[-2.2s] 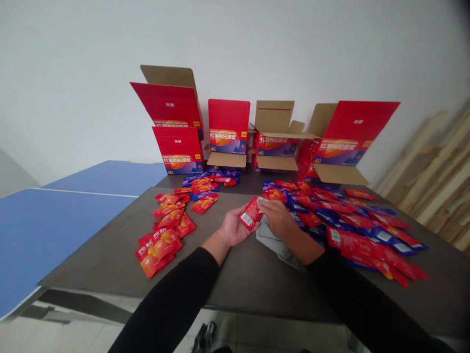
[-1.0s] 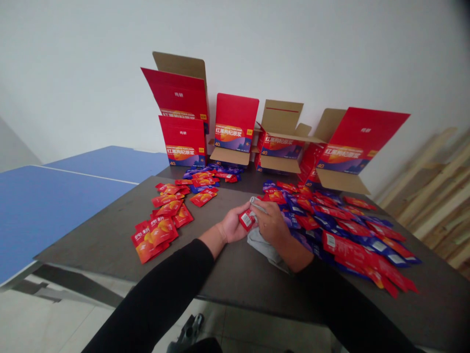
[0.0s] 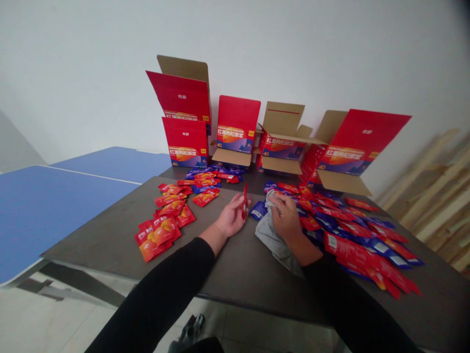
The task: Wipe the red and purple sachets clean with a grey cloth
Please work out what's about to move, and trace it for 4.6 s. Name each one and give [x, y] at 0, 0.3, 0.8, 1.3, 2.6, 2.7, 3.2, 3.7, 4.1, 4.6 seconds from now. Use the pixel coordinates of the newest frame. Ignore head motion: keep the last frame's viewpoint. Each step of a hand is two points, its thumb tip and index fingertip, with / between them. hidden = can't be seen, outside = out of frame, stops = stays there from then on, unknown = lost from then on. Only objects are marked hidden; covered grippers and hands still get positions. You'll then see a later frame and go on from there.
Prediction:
grey cloth: [272, 238] [269, 243] [268, 249] [270, 243] [269, 244] [269, 244] [265, 250] [262, 250] stops
red sachet: [245, 202] [241, 204] [251, 206] [253, 220] [250, 221] [250, 221] [242, 204] [251, 190] [292, 186] [297, 187]
left hand: [244, 199]/[245, 193] [248, 203]/[247, 196] [245, 198]/[261, 207] [251, 203]/[264, 215] [254, 203]/[261, 216] [256, 206]/[262, 215] [237, 192]/[248, 198] [250, 181]/[253, 185] [291, 195]/[284, 194] [291, 186]/[285, 191]
right hand: [275, 207]/[267, 197] [264, 216]/[255, 210] [253, 227]/[242, 227] [267, 209]/[258, 205] [267, 208]/[259, 202] [268, 208]/[261, 201] [262, 218]/[253, 213] [257, 220]/[248, 216] stops

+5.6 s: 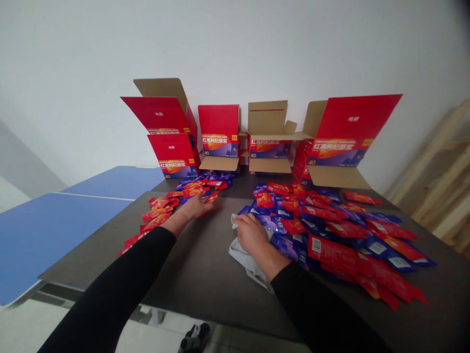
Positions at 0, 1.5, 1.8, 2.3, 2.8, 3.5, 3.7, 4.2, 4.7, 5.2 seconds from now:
grey cloth: [245, 258] [250, 253] [256, 250] [241, 262] [251, 254] [250, 249] [244, 254] [249, 256] [255, 248] [240, 261]
red sachet: [208, 200] [230, 226] [231, 227] [226, 217] [227, 229] [221, 213] [221, 215] [227, 230] [230, 228] [225, 218]
left hand: [211, 205]/[206, 198] [231, 212]/[240, 216] [230, 213]/[243, 217] [226, 206]/[241, 218] [234, 213]/[242, 222] [228, 211]/[230, 203] [225, 207]/[234, 206] [231, 210]/[240, 217] [230, 210]/[243, 218] [226, 207]/[237, 218]
right hand: [240, 227]/[231, 224] [246, 219]/[235, 214] [256, 213]/[247, 204] [227, 241]/[213, 240] [248, 216]/[239, 208] [252, 216]/[242, 208] [239, 228]/[227, 227] [240, 226]/[230, 224] [253, 215]/[245, 207] [227, 238]/[215, 237]

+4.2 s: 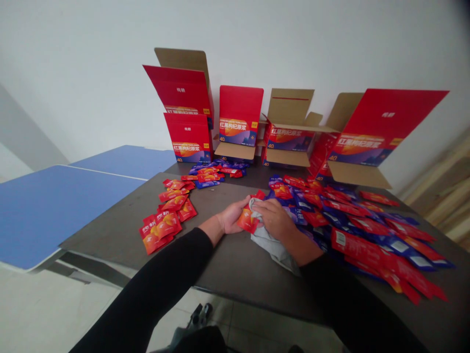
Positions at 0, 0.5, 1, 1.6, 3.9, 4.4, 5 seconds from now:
red sachet: [249, 216] [251, 214] [247, 203] [249, 218] hidden hidden hidden
red sachet: hidden hidden hidden [207, 177] hidden hidden [232, 177]
left hand: [251, 197]/[261, 204] [249, 196]/[262, 206] [245, 194]/[257, 205] [253, 199]/[260, 209] [221, 181]/[218, 180] unknown
right hand: [259, 213]/[249, 211] [273, 203]/[265, 195] [249, 223]/[236, 221] [265, 205]/[255, 197] [261, 209]/[251, 203] stops

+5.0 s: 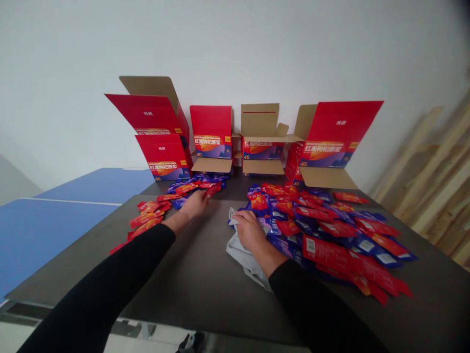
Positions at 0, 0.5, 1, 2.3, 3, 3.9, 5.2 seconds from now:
grey cloth: [242, 255] [244, 254] [238, 263] [238, 264] [249, 256] [246, 258] [244, 256]
red sachet: [209, 193] [217, 216] [224, 217] [229, 218] [228, 231] [227, 222] [221, 212]
left hand: [210, 196]/[209, 202] [211, 207]/[223, 210] [220, 207]/[231, 218] [228, 214]/[231, 226] [234, 219]/[238, 231] [225, 215]/[236, 214] [225, 213]/[227, 203]
right hand: [239, 224]/[228, 218] [242, 224]/[229, 215] [225, 241]/[212, 240] [229, 240]/[215, 239] [249, 218]/[242, 209] [241, 227]/[229, 225] [242, 229]/[228, 227]

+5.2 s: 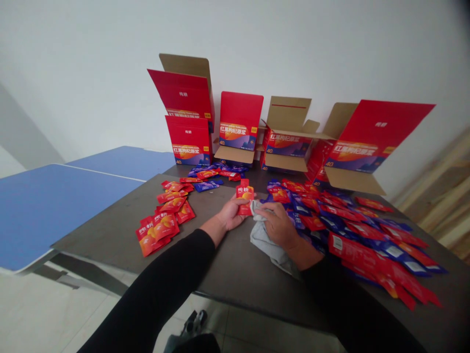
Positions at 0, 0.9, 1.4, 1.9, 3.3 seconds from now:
red sachet: [245, 198] [253, 217] [248, 210] [253, 211] [247, 202]
left hand: [249, 199]/[251, 191] [255, 202]/[267, 213] [249, 194]/[258, 206] [249, 195]/[257, 213] [248, 200]/[257, 198]
right hand: [266, 216]/[253, 212] [273, 209]/[263, 204] [263, 218]/[250, 214] [259, 220]/[246, 216] [266, 211]/[259, 204]

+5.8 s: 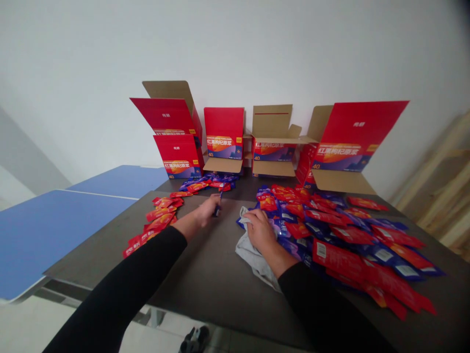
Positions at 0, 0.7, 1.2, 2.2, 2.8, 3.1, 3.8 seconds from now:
purple sachet: [218, 205] [223, 216] [231, 225] [226, 224] [227, 235] [229, 234] [227, 219]
left hand: [222, 202]/[223, 198] [219, 204]/[236, 209] [233, 209]/[241, 218] [230, 207]/[241, 217] [241, 217]/[243, 227] [240, 216]/[246, 230] [232, 209]/[242, 208]
right hand: [251, 222]/[240, 217] [243, 231]/[229, 228] [242, 228]/[230, 225] [240, 233]/[228, 231] [245, 227]/[231, 222] [254, 220]/[244, 212] [238, 236]/[227, 237]

